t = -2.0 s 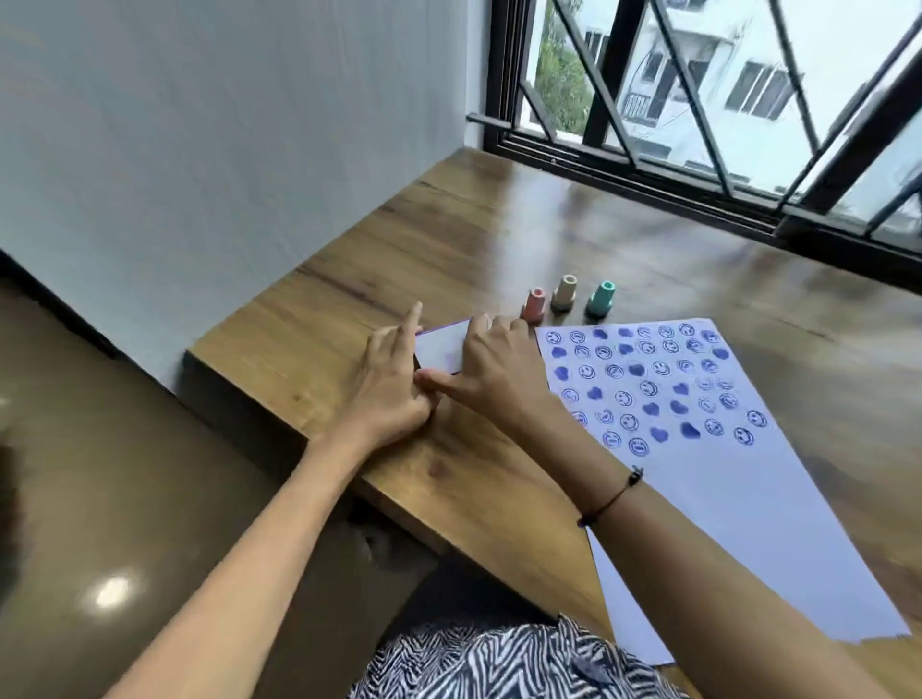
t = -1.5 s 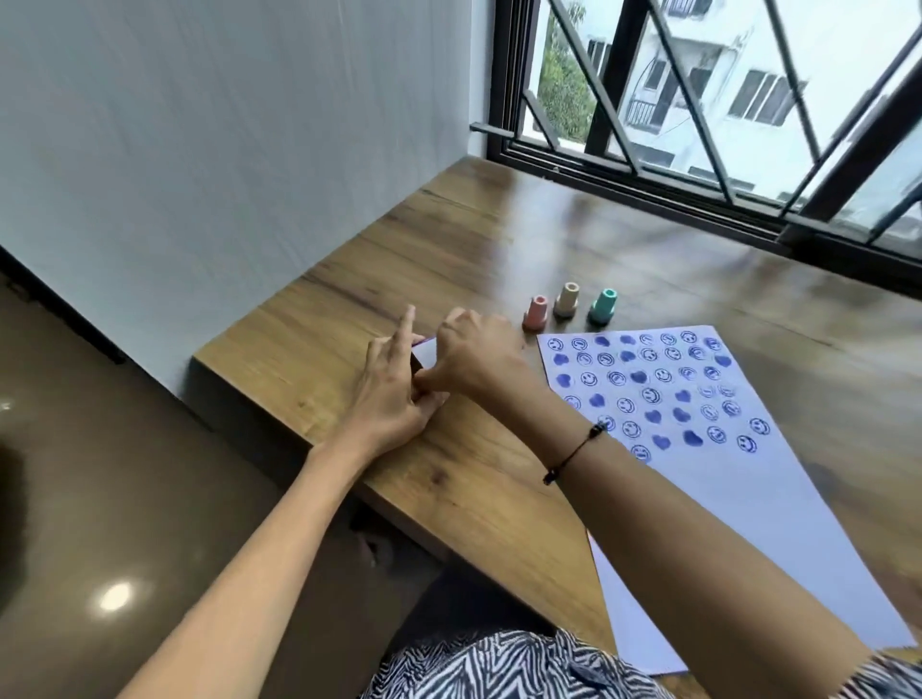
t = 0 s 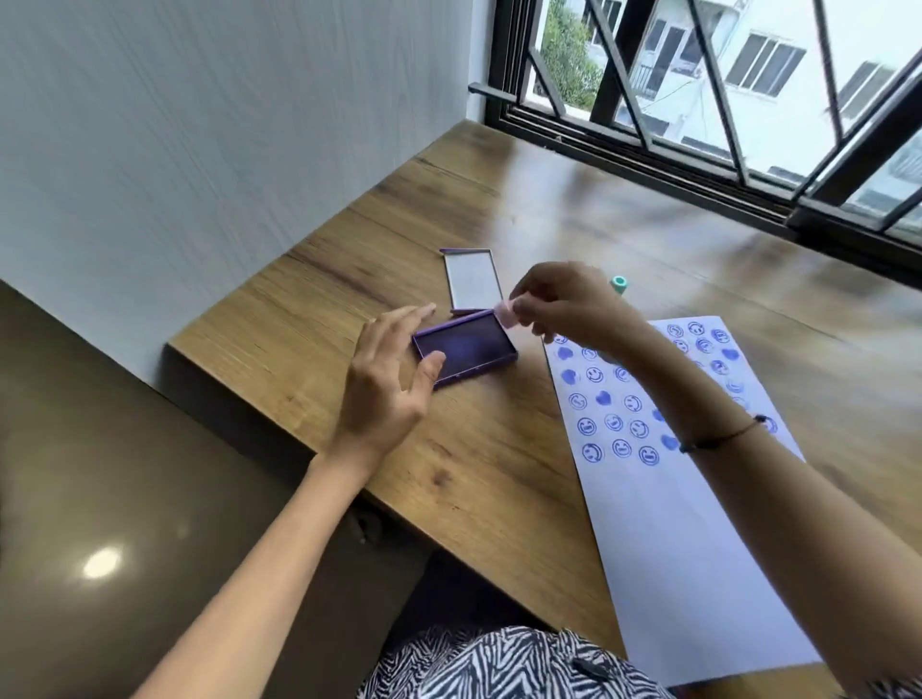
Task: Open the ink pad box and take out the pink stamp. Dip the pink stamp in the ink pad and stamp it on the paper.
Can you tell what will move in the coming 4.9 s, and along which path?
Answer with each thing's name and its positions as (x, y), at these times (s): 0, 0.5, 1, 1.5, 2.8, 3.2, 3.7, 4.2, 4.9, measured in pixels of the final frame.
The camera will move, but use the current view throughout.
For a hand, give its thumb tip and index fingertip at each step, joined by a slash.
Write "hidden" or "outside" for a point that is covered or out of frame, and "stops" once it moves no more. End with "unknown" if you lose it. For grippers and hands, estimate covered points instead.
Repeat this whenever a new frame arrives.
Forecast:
pink stamp: (511, 310) (479, 347) (458, 320) (462, 342) (621, 466) (593, 477) (605, 474) (618, 470) (654, 450)
pink stamp cap: (503, 316) (466, 347) (416, 333) (425, 341) (576, 415) (572, 411) (573, 412) (572, 413) (586, 418)
left hand: (439, 350)/(426, 304) (468, 354)/(463, 329) (420, 336)/(421, 323) (422, 338)/(421, 330) (578, 423)/(574, 406) (579, 420)/(572, 406) (575, 418)/(571, 406) (577, 419)/(572, 403) (588, 431)/(592, 409)
right hand: (519, 307)/(516, 310) (486, 340)/(478, 344) (471, 307)/(463, 310) (471, 332)/(457, 333) (617, 465)/(612, 461) (601, 470)/(600, 466) (602, 478)/(590, 461) (620, 455)/(603, 451) (641, 447)/(651, 437)

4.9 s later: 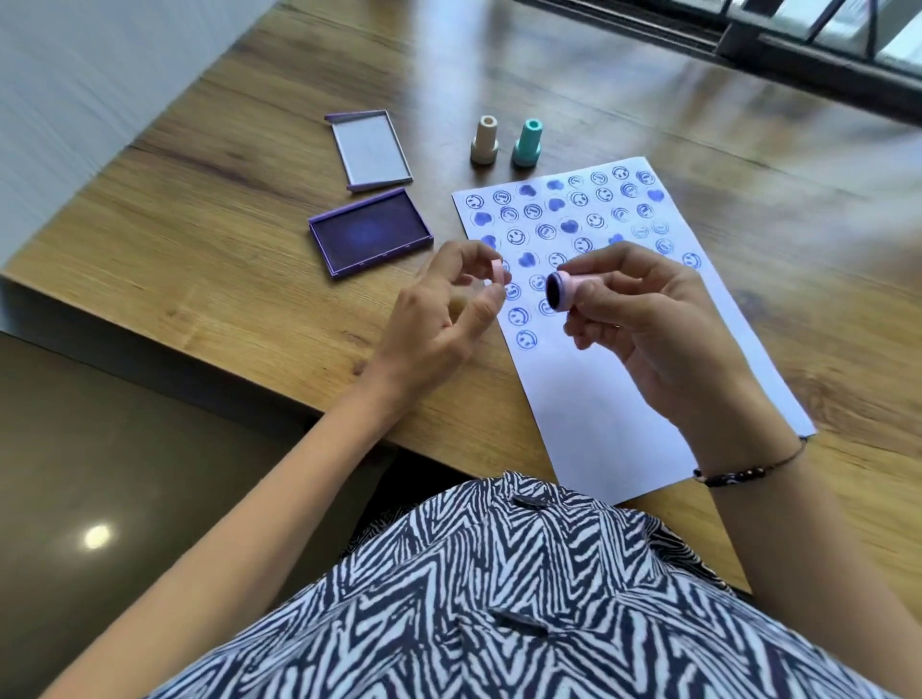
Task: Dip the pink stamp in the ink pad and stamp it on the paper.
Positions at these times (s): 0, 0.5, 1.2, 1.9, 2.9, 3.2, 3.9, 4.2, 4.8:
pink stamp: (569, 290) (557, 264) (563, 284) (592, 324) (372, 187) (370, 189) (364, 192) (359, 229) (530, 230)
pink stamp cap: (498, 271) (528, 261) (499, 253) (498, 270) (357, 293) (350, 284) (347, 278) (348, 277) (451, 283)
left hand: (502, 284)/(506, 262) (526, 276)/(534, 245) (501, 258)/(504, 249) (496, 272)/(496, 268) (357, 286)/(367, 285) (350, 276)/(360, 277) (350, 273)/(357, 269) (352, 276)/(360, 269) (449, 288)/(452, 277)
right hand: (557, 290)/(564, 276) (543, 257)/(552, 248) (555, 281)/(559, 276) (581, 314)/(584, 315) (371, 171)/(359, 174) (368, 208)/(342, 220) (370, 192)/(353, 197) (367, 212)/(352, 215) (520, 240)/(522, 225)

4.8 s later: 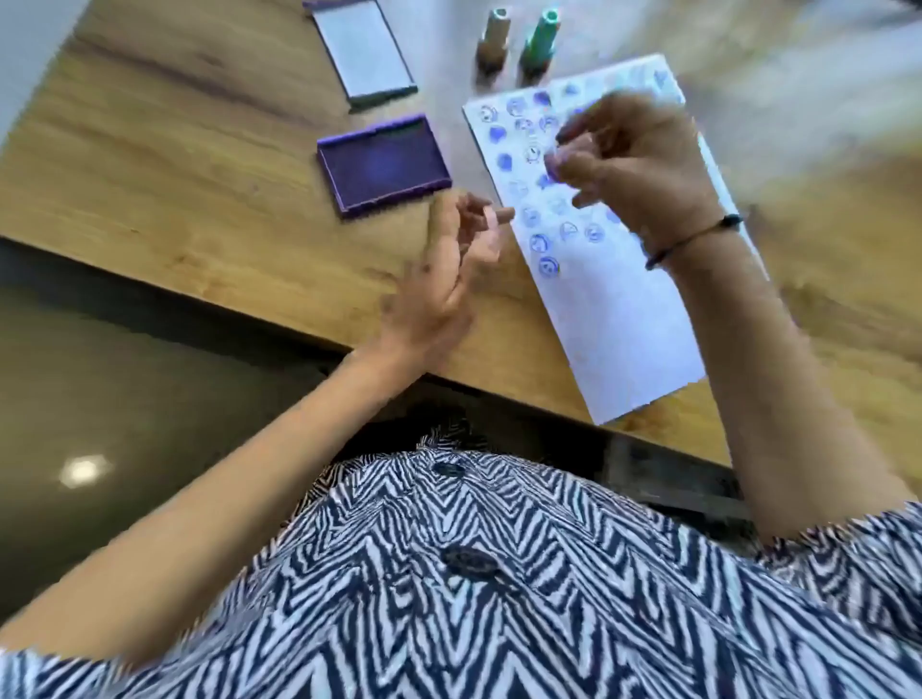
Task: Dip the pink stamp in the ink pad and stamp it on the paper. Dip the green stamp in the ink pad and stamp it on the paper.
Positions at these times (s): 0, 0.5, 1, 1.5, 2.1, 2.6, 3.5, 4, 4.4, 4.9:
pink stamp: (568, 156) (601, 249) (581, 256) (632, 249) (707, 240) (622, 249) (629, 28) (621, 31) (614, 34) (605, 38)
pink stamp cap: (490, 218) (537, 215) (538, 216) (538, 219) (539, 221) (571, 244) (619, 41) (609, 46) (602, 50) (594, 54)
green stamp: (542, 39) (542, 39) (542, 39) (542, 39) (542, 39) (542, 39) (542, 39) (542, 39) (559, 37) (521, 166)
green stamp cap: (534, 61) (534, 61) (534, 61) (534, 61) (534, 61) (534, 61) (534, 61) (534, 61) (545, 56) (502, 166)
left hand: (490, 224)/(490, 210) (537, 213)/(537, 216) (535, 217)/(530, 207) (534, 218)/(532, 209) (539, 219)/(534, 213) (571, 248)/(579, 228) (508, 178)/(516, 168) (511, 177)/(525, 168) (505, 175)/(525, 157) (509, 177)/(504, 168)
right hand: (555, 167)/(561, 151) (600, 247)/(593, 237) (595, 240)/(585, 240) (590, 245)/(576, 244) (698, 235)/(687, 226) (598, 246)/(618, 236) (645, 12)/(633, 2) (576, 14)/outside (557, 22)/(557, 21) (519, 136)/(535, 170)

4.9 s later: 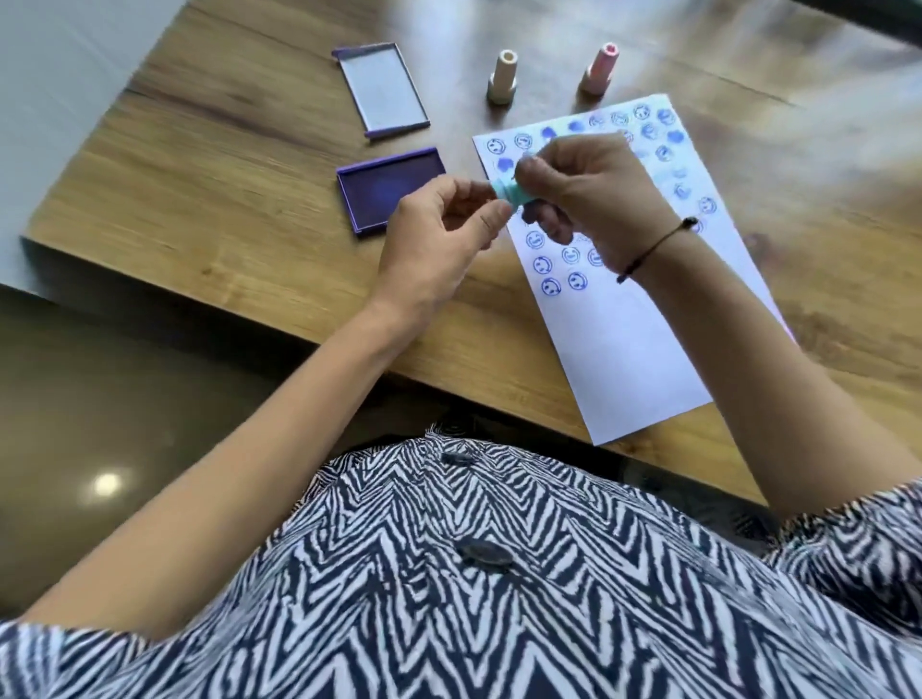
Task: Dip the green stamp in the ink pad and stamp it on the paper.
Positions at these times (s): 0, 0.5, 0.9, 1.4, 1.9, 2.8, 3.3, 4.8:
green stamp: (516, 189) (457, 168) (362, 192) (361, 146) (377, 157) (657, 208) (641, 265) (745, 225)
green stamp cap: (500, 190) (403, 233) (363, 230) (371, 228) (379, 231) (552, 241) (569, 232) (563, 233)
left hand: (505, 199)/(500, 191) (411, 229)/(415, 230) (381, 226)/(387, 226) (385, 222)/(386, 225) (389, 226)/(393, 224) (552, 248)/(541, 230) (567, 234)/(546, 224) (565, 236)/(557, 227)
right hand: (515, 162)/(529, 193) (469, 142)/(476, 135) (392, 172)/(387, 165) (416, 156)/(426, 153) (418, 163)/(408, 166) (635, 214)/(641, 204) (623, 265)/(629, 249) (731, 213)/(738, 222)

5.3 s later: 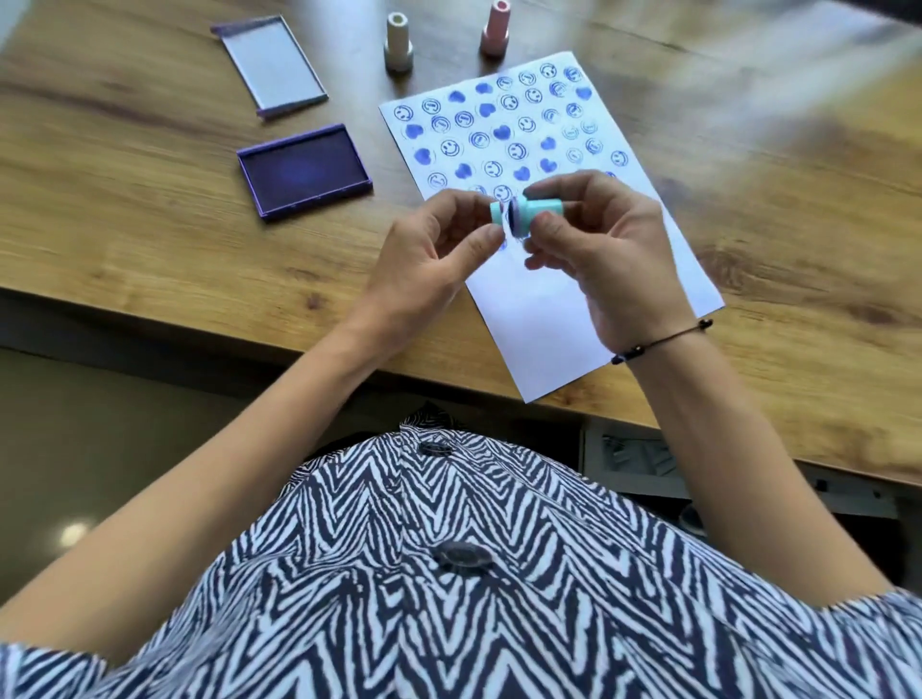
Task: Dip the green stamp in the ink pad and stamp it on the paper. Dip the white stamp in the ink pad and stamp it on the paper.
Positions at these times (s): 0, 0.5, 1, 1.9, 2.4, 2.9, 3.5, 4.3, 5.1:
green stamp: (534, 215) (495, 197) (450, 42) (458, 30) stops
green stamp cap: (497, 213) (474, 211) (468, 156) (456, 53) stops
white stamp: (398, 40) (398, 40) (398, 40) (323, 185) (273, 113) (277, 132) (405, 162) (559, 199) (538, 210)
white stamp cap: (399, 62) (399, 62) (399, 62) (325, 196) (271, 207) (291, 207) (297, 212) (491, 208) (490, 211)
left hand: (498, 234)/(501, 210) (467, 217)/(478, 197) (431, 195)/(428, 172) (312, 188)/(306, 178) (245, 192)/(252, 198) (282, 207)/(277, 198) (295, 210)/(283, 195) (493, 211)/(481, 190) (493, 212)/(481, 194)
right hand: (531, 216)/(533, 198) (487, 204)/(482, 184) (465, 10)/(456, 13) (339, 183)/(329, 183) (284, 102)/(267, 100) (283, 118)/(276, 127) (292, 159)/(277, 161) (559, 192)/(565, 189) (548, 192)/(551, 194)

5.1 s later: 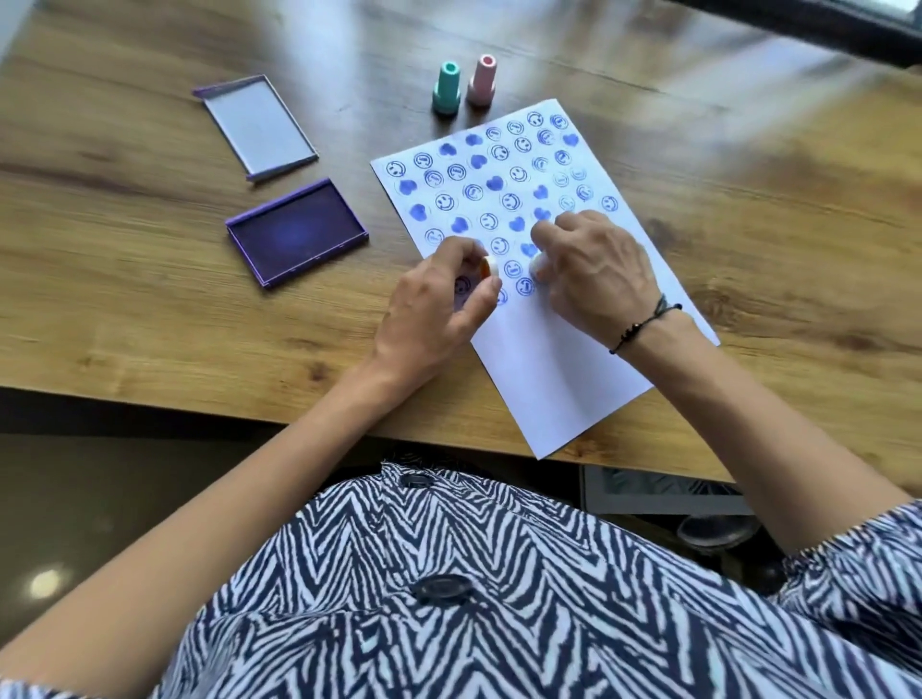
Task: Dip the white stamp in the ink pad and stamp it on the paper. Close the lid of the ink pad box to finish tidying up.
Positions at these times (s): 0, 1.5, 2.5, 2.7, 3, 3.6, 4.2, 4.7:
white ink pad lid with purple rim: (259, 127) (259, 127) (259, 127) (259, 127) (249, 137) (211, 125) (308, 194) (299, 244)
white stamp: (540, 267) (499, 271) (405, 132) (389, 110) stops
white stamp cap: (491, 267) (472, 262) (418, 178) (406, 160) (388, 133) stops
left hand: (496, 273)/(483, 253) (474, 277)/(476, 262) (282, 263)/(268, 237) (273, 275)/(241, 237) (239, 264)/(198, 220) (130, 127)/(146, 140) (280, 263)/(188, 116) (310, 287)/(168, 169)
right hand: (547, 246)/(549, 247) (489, 258)/(494, 263) (329, 103)/(339, 56) (202, 131)/(277, 104) (222, 169)/(242, 68) (228, 155)/(203, 41) (287, 234)/(334, 161) (271, 285)/(336, 211)

